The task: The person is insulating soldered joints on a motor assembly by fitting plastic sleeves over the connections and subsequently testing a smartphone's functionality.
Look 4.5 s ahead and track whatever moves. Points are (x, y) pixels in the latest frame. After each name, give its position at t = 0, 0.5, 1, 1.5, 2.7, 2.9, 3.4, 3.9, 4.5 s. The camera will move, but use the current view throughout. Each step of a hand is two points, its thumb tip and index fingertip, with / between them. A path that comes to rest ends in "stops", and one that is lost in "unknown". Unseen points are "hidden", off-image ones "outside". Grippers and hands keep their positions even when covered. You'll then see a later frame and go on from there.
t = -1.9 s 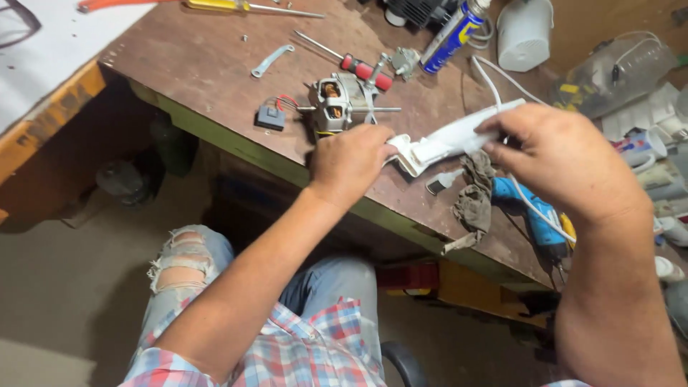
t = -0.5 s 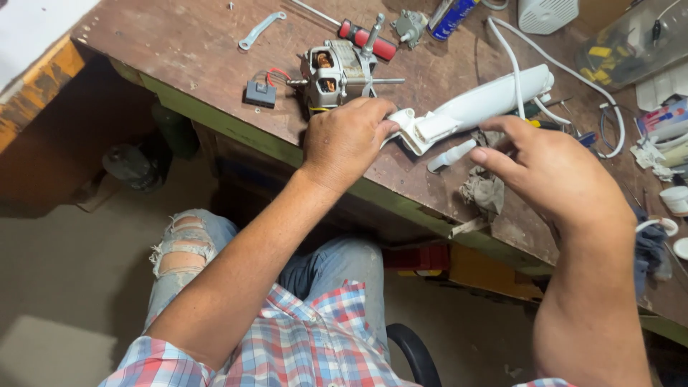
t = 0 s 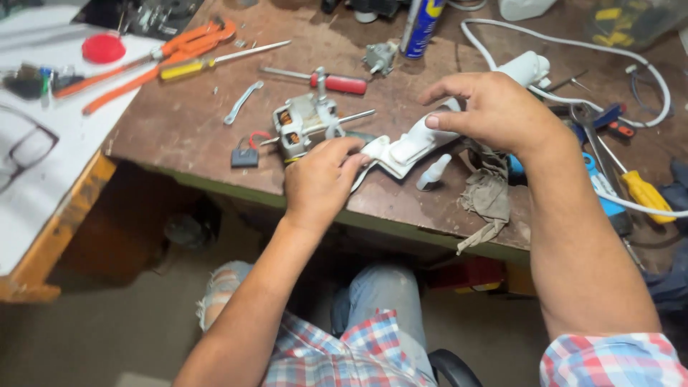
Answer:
white plastic fan neck housing: (446, 116) (467, 109) (470, 116) (465, 116) (459, 116) (460, 116) (459, 113) (443, 124) (443, 124)
small white glue bottle: (433, 173) (433, 173) (433, 173) (433, 173) (433, 173) (433, 173) (433, 173) (433, 173) (413, 209)
left hand: (363, 156)/(363, 147) (359, 158)/(357, 150) (366, 167)/(365, 162) (370, 168)/(366, 162) (362, 165)/(358, 158) (361, 166)/(356, 157) (342, 187)/(336, 174) (304, 317)/(301, 305) (330, 277)/(351, 257)
right hand: (433, 125)/(425, 108) (458, 180)/(463, 150) (418, 127)/(416, 118) (414, 127)/(413, 123) (407, 131)/(416, 128) (408, 132)/(412, 127) (414, 130)/(413, 114) (453, 160)/(453, 133) (429, 209)/(427, 202)

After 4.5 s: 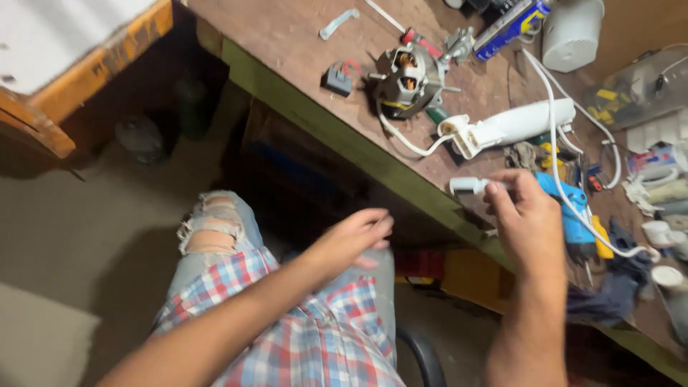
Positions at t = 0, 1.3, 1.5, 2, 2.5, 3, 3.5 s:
small white glue bottle: (473, 187) (365, 283) (370, 297) (385, 329) (350, 323) (301, 313) (313, 260)
left hand: (383, 226)/(386, 215) (364, 286)/(359, 295) (371, 313)/(371, 290) (378, 345)/(369, 333) (351, 353)/(338, 350) (308, 334)/(294, 337) (294, 275)/(291, 274)
right hand: (493, 191)/(489, 185) (394, 286)/(391, 276) (402, 294)/(388, 298) (409, 330)/(390, 317) (368, 325)/(356, 314) (318, 311)/(304, 309) (323, 253)/(303, 255)

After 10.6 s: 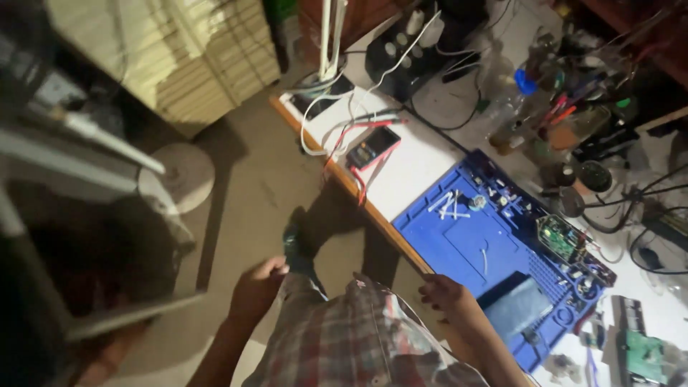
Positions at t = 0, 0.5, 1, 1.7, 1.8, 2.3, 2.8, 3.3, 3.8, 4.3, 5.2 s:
smartphone in dark blue flip case: (512, 306) (512, 306) (512, 306) (512, 306) (512, 306) (512, 306) (512, 306) (512, 306) (512, 306) (512, 306) (571, 307)
white charging cable: (328, 113) (338, 109) (336, 96) (332, 89) (333, 88) (334, 80) (380, 96) (414, 140) (459, 213) (492, 227) (526, 238)
left hand: (285, 268)/(286, 271) (310, 154)/(313, 159) (318, 154)/(314, 153) (307, 123)/(301, 122) (306, 125)/(302, 123) (300, 131)/(295, 130) (329, 151)/(314, 153) (436, 244)/(436, 244) (471, 344)/(472, 340) (473, 361)/(480, 365) (575, 334)/(590, 322)
right hand: (428, 283)/(423, 279) (376, 217)/(376, 217) (337, 155)/(342, 161) (334, 161)/(330, 166) (330, 162)/(326, 166) (337, 128)/(326, 138) (392, 114)/(390, 116) (492, 304)/(462, 283) (448, 326)/(436, 338) (486, 354)/(476, 342) (522, 373)/(521, 362)

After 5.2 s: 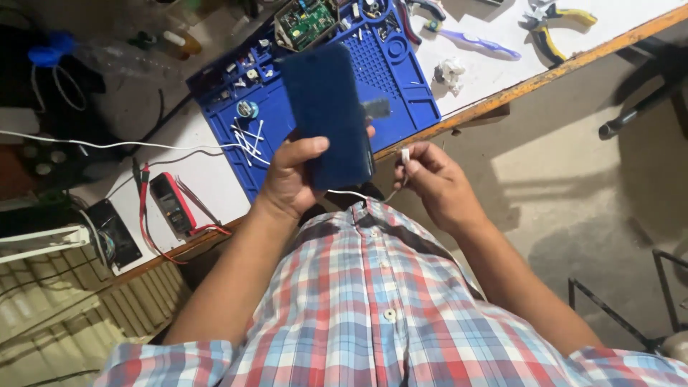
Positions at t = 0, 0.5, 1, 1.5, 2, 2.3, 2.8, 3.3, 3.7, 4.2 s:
smartphone in dark blue flip case: (327, 116) (330, 123) (321, 135) (323, 134) (340, 142) (332, 143) (335, 142) (345, 144) (346, 155) (343, 162)
white charging cable: (231, 147) (183, 181) (174, 197) (177, 197) (176, 198) (152, 201) stops
left hand: (341, 145)/(346, 103) (310, 99)/(351, 105) (290, 110)/(341, 117) (322, 133)/(359, 138) (375, 159)/(328, 123) (364, 174)/(299, 116) (354, 206)/(292, 122) (371, 204)/(299, 130) (361, 242)/(306, 136) (348, 251)/(300, 140)
right hand: (408, 164)/(401, 155) (369, 191)/(362, 201) (353, 197)/(349, 214) (363, 203)/(358, 215) (386, 187)/(375, 150) (380, 187)/(370, 150) (389, 168)/(383, 126) (385, 172)/(382, 128) (399, 178)/(394, 132) (380, 187)/(381, 133)

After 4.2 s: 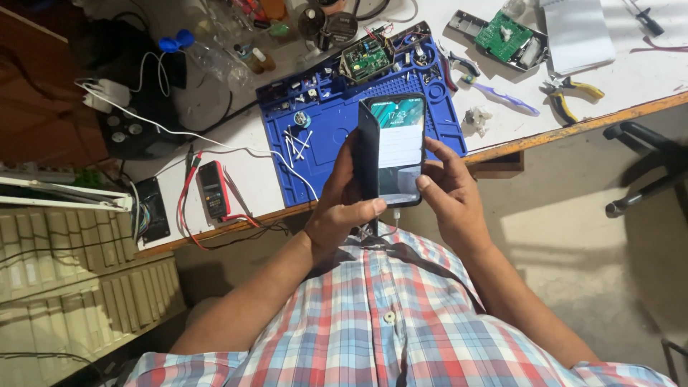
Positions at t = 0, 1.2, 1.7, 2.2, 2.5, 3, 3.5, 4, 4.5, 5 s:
left hand: (397, 213)/(373, 122) (392, 214)/(370, 125) (397, 221)/(381, 127) (389, 211)/(373, 125) (392, 212)/(376, 125) (397, 216)/(378, 128) (390, 208)/(375, 128) (390, 206)/(375, 127) (388, 206)/(380, 127) (380, 203)/(373, 128)
right hand: (419, 183)/(426, 141) (423, 165)/(419, 140) (397, 172)/(417, 135) (398, 186)/(411, 131) (389, 199)/(412, 133) (417, 167)/(422, 136) (429, 166)/(421, 141) (431, 168)/(421, 143) (432, 169)/(422, 145) (406, 188)/(413, 136)

